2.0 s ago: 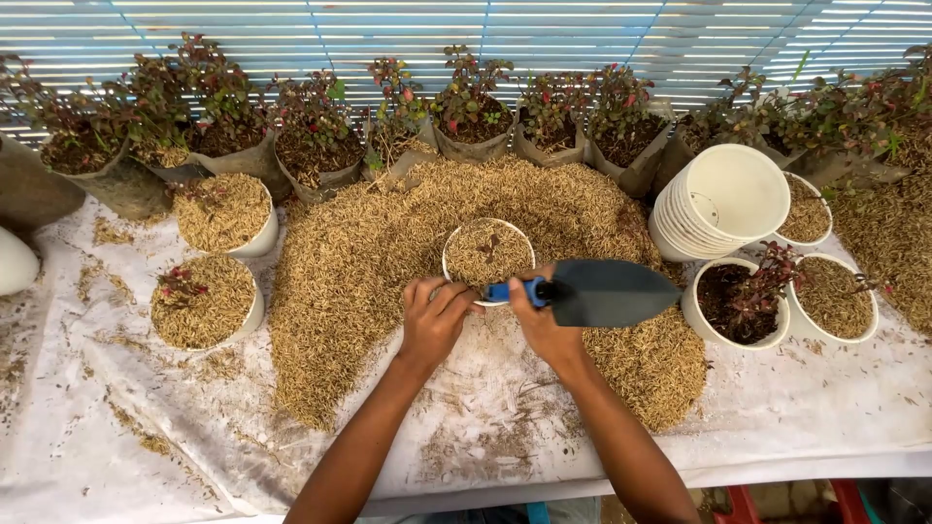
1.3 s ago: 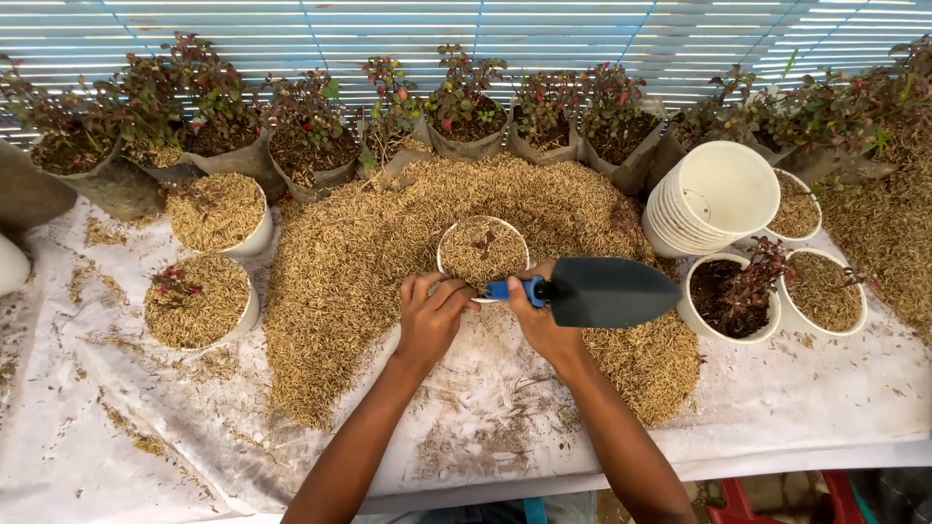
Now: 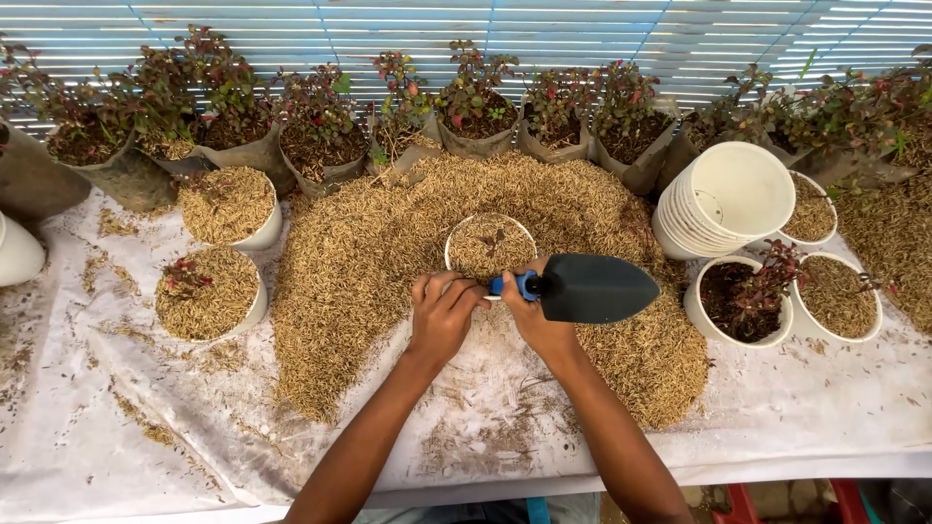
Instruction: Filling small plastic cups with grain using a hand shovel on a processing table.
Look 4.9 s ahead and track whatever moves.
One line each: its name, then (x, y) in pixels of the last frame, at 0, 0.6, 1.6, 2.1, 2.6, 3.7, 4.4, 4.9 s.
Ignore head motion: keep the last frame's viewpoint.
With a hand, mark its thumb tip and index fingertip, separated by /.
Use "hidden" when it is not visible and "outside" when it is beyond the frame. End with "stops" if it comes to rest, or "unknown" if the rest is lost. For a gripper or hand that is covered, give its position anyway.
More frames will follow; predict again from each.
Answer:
right hand: (504, 277)/(513, 284) (526, 278)/(532, 291) (524, 267)/(521, 258) (503, 276)/(511, 277) (533, 267)/(523, 255) (521, 268)/(514, 261) (517, 279)/(516, 273) (520, 272)/(510, 261)

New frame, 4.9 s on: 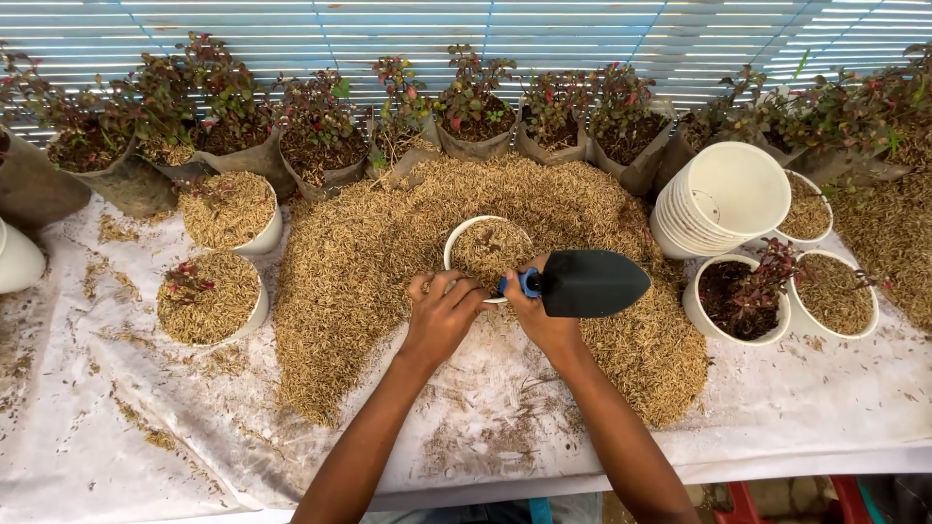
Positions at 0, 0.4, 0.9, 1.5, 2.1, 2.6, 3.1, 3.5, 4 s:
black hand shovel with blue handle: (572, 284) (573, 286) (576, 285) (572, 285) (573, 283) (568, 293) (574, 280) (583, 290) (590, 289)
left hand: (490, 303)/(484, 300) (486, 296)/(482, 303) (474, 298)/(472, 298) (483, 297)/(479, 307) (476, 301)/(471, 297) (482, 300)/(477, 302) (464, 293)/(465, 296) (480, 297)/(476, 300) (463, 291)/(468, 298)
right hand: (519, 274)/(510, 262) (503, 280)/(511, 286) (518, 280)/(517, 272) (510, 280)/(512, 280) (507, 281)/(515, 280) (509, 284)/(513, 290) (511, 271)/(516, 279) (515, 273)/(521, 288) (520, 275)/(527, 277)

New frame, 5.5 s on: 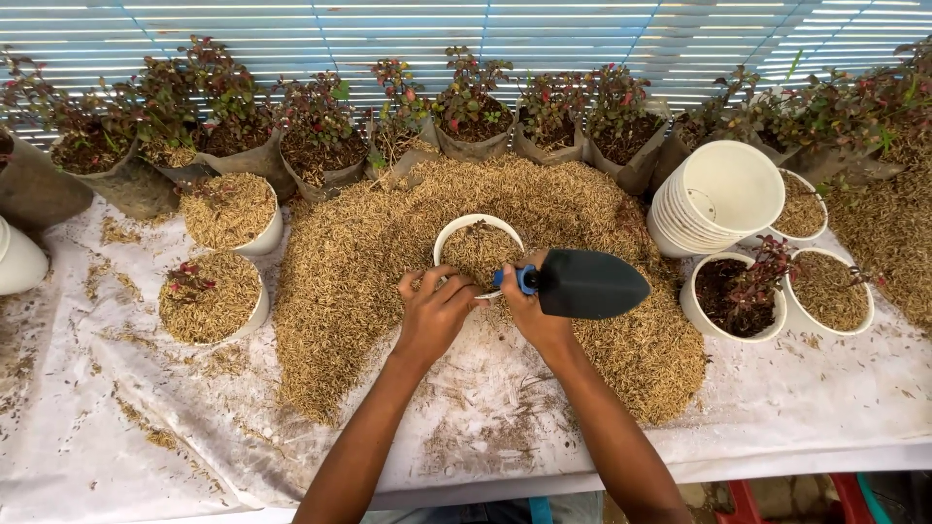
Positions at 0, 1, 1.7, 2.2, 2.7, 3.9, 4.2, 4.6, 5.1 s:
black hand shovel with blue handle: (569, 282) (573, 283) (572, 279) (618, 273) (596, 256) (582, 254) (585, 260) (591, 261) (573, 283)
left hand: (483, 300)/(479, 294) (484, 300)/(478, 296) (471, 297)/(470, 297) (483, 298)/(480, 300) (483, 296)/(483, 300) (475, 299)/(480, 302) (479, 300)/(479, 304) (478, 299)/(478, 303) (489, 311)/(462, 242)
right hand: (514, 273)/(512, 266) (506, 276)/(513, 279) (501, 280)/(512, 283) (549, 250)/(552, 260) (527, 250)/(533, 259) (527, 253)/(526, 249) (526, 261)/(530, 268) (519, 260)/(532, 277) (527, 275)/(521, 272)

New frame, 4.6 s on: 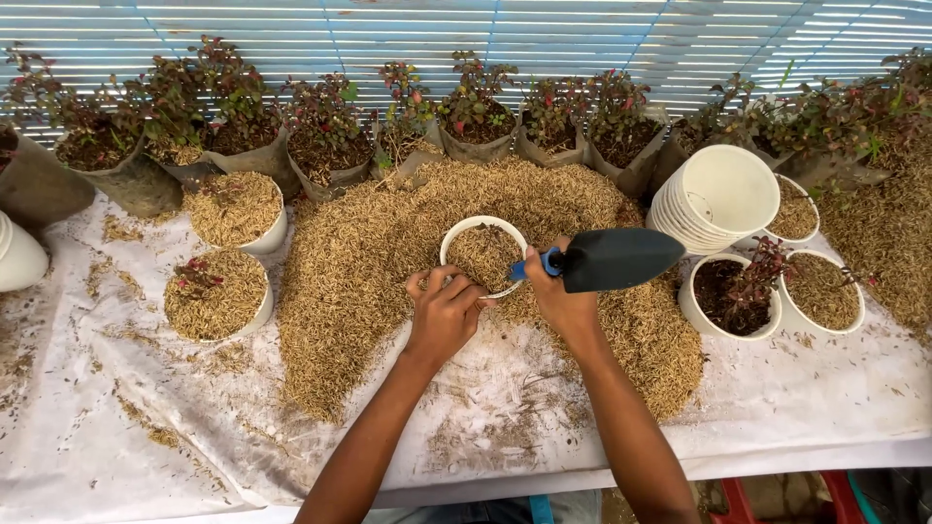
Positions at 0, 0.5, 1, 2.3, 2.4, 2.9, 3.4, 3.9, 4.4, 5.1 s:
black hand shovel with blue handle: (596, 261) (577, 283) (573, 271) (595, 259) (581, 263) (593, 249) (585, 249) (552, 351) (555, 285) (546, 241)
left hand: (483, 296)/(483, 300) (494, 308)/(469, 239) (514, 312)/(488, 216) (514, 307)/(488, 226) (515, 308)/(490, 224) (516, 307)/(489, 236) (516, 307)/(486, 225) (516, 307)/(484, 208) (511, 308)/(483, 209) (517, 313)/(484, 200)
right hand: (525, 258)/(537, 276) (531, 274)/(526, 271) (519, 267)/(524, 268) (522, 259)/(533, 264) (517, 259)/(526, 270) (528, 239)/(537, 242) (557, 279)/(566, 289) (575, 390)/(565, 358) (569, 314)/(568, 295) (567, 286)/(560, 256)

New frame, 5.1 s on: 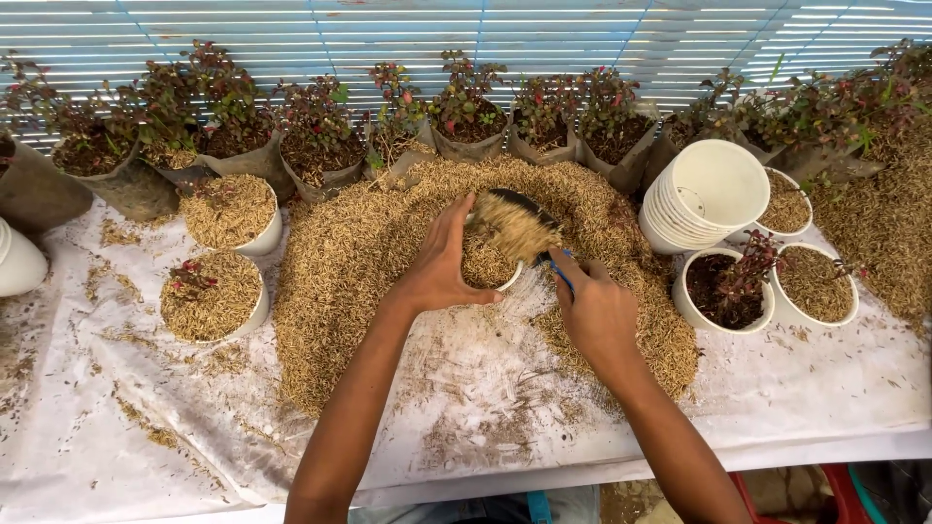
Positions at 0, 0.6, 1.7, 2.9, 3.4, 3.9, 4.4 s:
black hand shovel with blue handle: (534, 236) (522, 248) (518, 246) (551, 279) (547, 244) (566, 222) (526, 250)
right hand: (556, 280)/(549, 251) (546, 284)/(533, 267) (548, 282)/(540, 274) (572, 312)/(563, 297) (562, 277)/(556, 259) (579, 261)/(577, 236) (552, 286)/(539, 267)

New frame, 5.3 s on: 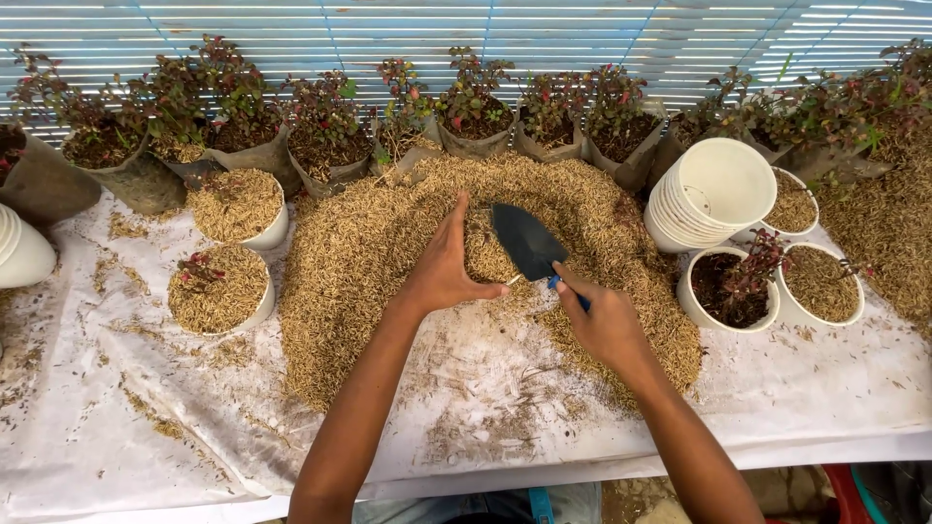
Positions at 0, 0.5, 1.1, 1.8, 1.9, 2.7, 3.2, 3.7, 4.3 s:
black hand shovel with blue handle: (539, 255) (536, 275) (524, 236) (552, 261) (569, 262) (549, 254) (548, 241) (555, 234) (532, 248)
left hand: (510, 301)/(462, 197) (519, 293)/(464, 197) (458, 278)/(454, 270) (499, 290)/(488, 285) (490, 290)/(481, 264) (461, 282)/(458, 260) (482, 290)/(471, 281) (480, 262)/(461, 216) (488, 263)/(472, 219)
right hand: (565, 296)/(555, 279) (565, 318)/(556, 303) (552, 267)/(543, 252) (577, 301)/(569, 283) (592, 307)/(584, 288) (562, 280)/(558, 265) (559, 269)/(555, 252) (577, 270)/(576, 245) (556, 288)/(546, 272)

